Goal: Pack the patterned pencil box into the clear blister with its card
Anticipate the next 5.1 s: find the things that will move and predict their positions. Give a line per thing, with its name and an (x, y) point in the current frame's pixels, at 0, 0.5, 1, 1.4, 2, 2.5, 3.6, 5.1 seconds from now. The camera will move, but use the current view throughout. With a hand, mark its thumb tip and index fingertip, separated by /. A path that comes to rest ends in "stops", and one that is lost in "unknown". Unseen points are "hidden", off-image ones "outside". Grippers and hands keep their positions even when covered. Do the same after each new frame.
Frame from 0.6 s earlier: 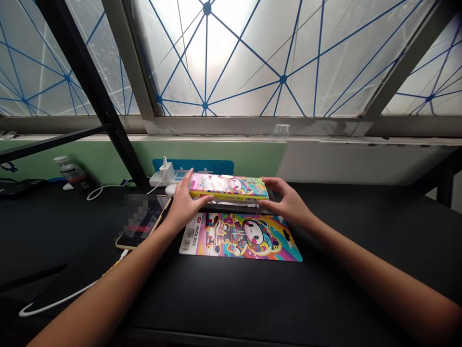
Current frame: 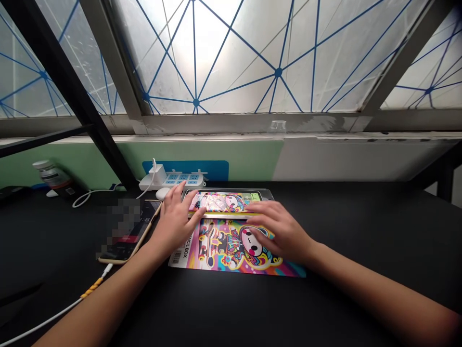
patterned pencil box: (227, 203) (217, 205) (211, 206) (210, 223) (209, 227) (209, 225) (226, 240) hidden
clear plastic blister: (230, 203) (225, 206) (217, 207) (217, 227) (216, 231) (215, 228) (224, 245) hidden
colorful printed backing card: (236, 248) (239, 265) (253, 300) (303, 250) (306, 235) (307, 230) (294, 238) (251, 239)
left hand: (204, 206)/(199, 192) (215, 213)/(210, 199) (212, 212)/(207, 197) (214, 220)/(206, 220) (216, 231)/(209, 219) (214, 229)/(207, 220) (191, 204)/(205, 193) (198, 219)/(198, 194)
right hand: (253, 231)/(248, 227) (240, 299)/(230, 258) (239, 255)/(250, 252) (277, 221)/(296, 227) (286, 211)/(306, 216) (288, 203)/(310, 211) (277, 223)/(279, 215) (264, 213)/(279, 222)

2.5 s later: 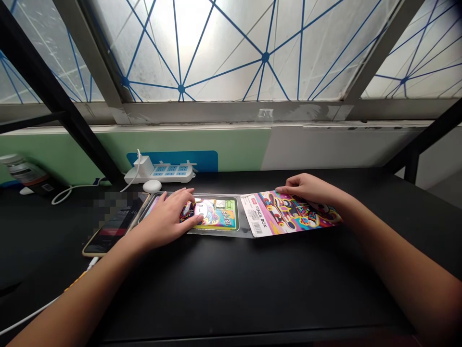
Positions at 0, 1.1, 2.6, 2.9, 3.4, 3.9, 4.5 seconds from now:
patterned pencil box: (197, 213) (213, 226) hidden hidden (219, 193) (217, 209) (221, 206)
clear plastic blister: (202, 215) (206, 228) hidden hidden (216, 196) (217, 212) (227, 208)
colorful printed backing card: (290, 213) (278, 221) (238, 225) (238, 223) (223, 209) (221, 220) (228, 215)
left hand: (202, 217)/(196, 209) (177, 192)/(193, 182) (186, 208)/(186, 184) (187, 201)/(185, 184) (159, 175)/(164, 193) (199, 219)/(198, 198) (199, 222)/(205, 190)
right hand: (273, 190)/(294, 196) (264, 209)/(266, 202) (250, 199)/(265, 207) (250, 199)/(264, 206) (255, 205)/(273, 202) (240, 227)/(244, 230) (246, 207)/(248, 185)

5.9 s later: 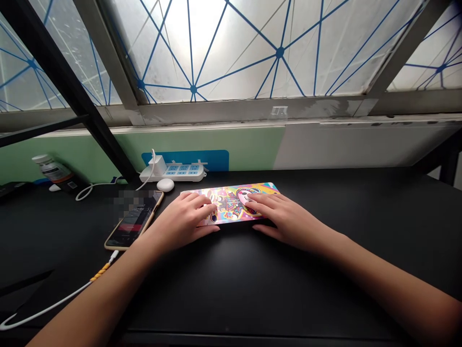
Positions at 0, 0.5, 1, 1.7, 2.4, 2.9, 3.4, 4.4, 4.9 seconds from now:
patterned pencil box: hidden hidden hidden (202, 218) (225, 212) (230, 213) (221, 209) (216, 194) (231, 198)
clear plastic blister: hidden hidden hidden (199, 222) (223, 216) (229, 215) (222, 209) (216, 196) (233, 199)
colorful printed backing card: (235, 204) (236, 205) (242, 209) (260, 210) (282, 209) (301, 209) (293, 200) (331, 235) (233, 250)
left hand: (217, 226)/(219, 212) (215, 220)/(209, 192) (216, 237)/(217, 196) (212, 237)/(216, 196) (214, 239)/(219, 200) (212, 238)/(217, 202) (219, 227)/(226, 204) (211, 208)/(217, 191) (229, 201)/(231, 196)
right hand: (256, 224)/(245, 206) (256, 237)/(243, 204) (254, 238)/(245, 208) (276, 240)/(260, 211) (280, 229)/(267, 211) (273, 237)/(258, 206) (252, 229)/(245, 200) (288, 224)/(254, 210) (196, 268)/(188, 247)

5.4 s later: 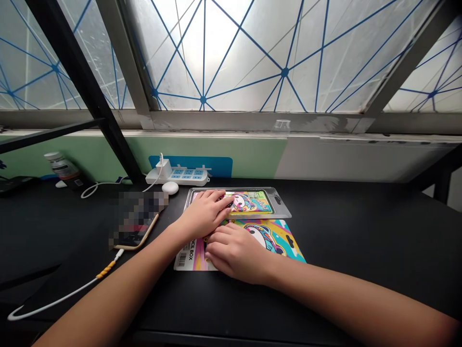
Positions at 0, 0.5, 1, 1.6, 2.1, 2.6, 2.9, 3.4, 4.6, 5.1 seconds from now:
patterned pencil box: (234, 202) (232, 203) (233, 202) (236, 200) (245, 244) (249, 245) (255, 250) (249, 247) (247, 248) (238, 242)
left hand: (229, 208)/(235, 199) (230, 208)/(233, 198) (230, 207)/(228, 193) (221, 206)/(218, 191) (220, 257)/(231, 245) (205, 262)/(203, 223) (207, 270)/(197, 216) (205, 253)/(200, 237) (202, 246)/(199, 232) (206, 263)/(192, 215)
right hand: (208, 252)/(210, 254) (248, 204)/(250, 196) (248, 209)/(252, 195) (256, 204)/(257, 196) (285, 254)/(282, 251) (282, 269)/(276, 234) (292, 225)/(283, 225) (296, 270)/(285, 230) (289, 246)/(298, 253) (242, 232)/(240, 229)

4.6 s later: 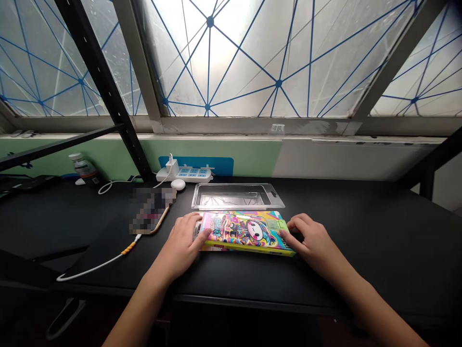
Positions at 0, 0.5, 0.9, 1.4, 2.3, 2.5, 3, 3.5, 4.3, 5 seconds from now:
patterned pencil box: (245, 232) (238, 227) (238, 228) (240, 228) (239, 234) (242, 234) (241, 227) (244, 183) (237, 193) (228, 192)
colorful printed backing card: (198, 229) (198, 229) (198, 229) (198, 229) (198, 229) (198, 229) (198, 229) (198, 229) (198, 229) (244, 229)
left hand: (208, 229)/(205, 220) (212, 243)/(199, 205) (211, 243)/(199, 204) (211, 243)/(199, 203) (211, 242)/(201, 210) (209, 236)/(203, 210) (199, 229)/(199, 207) (222, 198)/(208, 168) (221, 199)/(214, 184) (225, 201)/(221, 188)
right hand: (281, 230)/(289, 237) (241, 219)/(240, 218) (240, 212)/(238, 215) (241, 213)/(238, 216) (271, 277)/(263, 247) (280, 270)/(268, 224) (276, 233)/(274, 211) (275, 198)/(277, 179) (261, 207)/(257, 194) (250, 234)/(245, 218)

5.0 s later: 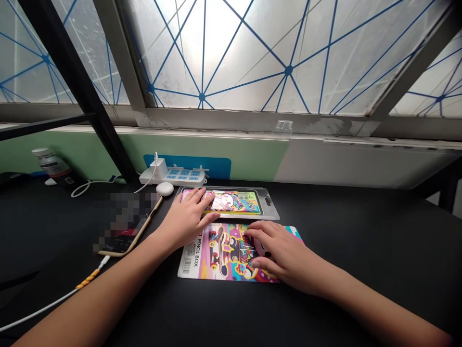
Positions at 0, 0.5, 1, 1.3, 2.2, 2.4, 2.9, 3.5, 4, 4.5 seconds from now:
patterned pencil box: (222, 201) (221, 201) (218, 213) (217, 217) (227, 223) (225, 222) (227, 221) (227, 232) (229, 232) (214, 231)
clear plastic blister: (228, 203) (227, 202) (219, 215) (219, 218) (233, 226) (232, 225) (233, 225) (227, 234) (231, 236) (210, 234)
colorful printed backing card: (242, 253) (249, 281) (300, 235) (296, 236) (313, 234) (317, 233) (321, 232) (295, 239) (308, 241) (280, 239)
left hand: (219, 213)/(215, 195) (215, 212)/(214, 196) (217, 214)/(213, 209) (218, 220)/(217, 210) (218, 229)/(217, 214) (218, 229)/(217, 214) (219, 230)/(217, 214) (238, 238)/(239, 223) (199, 193)/(210, 187) (175, 187)/(199, 184)
right hand: (249, 260)/(243, 235) (250, 246)/(262, 244) (286, 209)/(295, 219) (275, 212)/(277, 218) (291, 212)/(298, 216) (294, 209)/(301, 214) (297, 207)/(305, 212) (271, 215)/(280, 222) (278, 215)/(282, 217) (251, 215)/(250, 212)

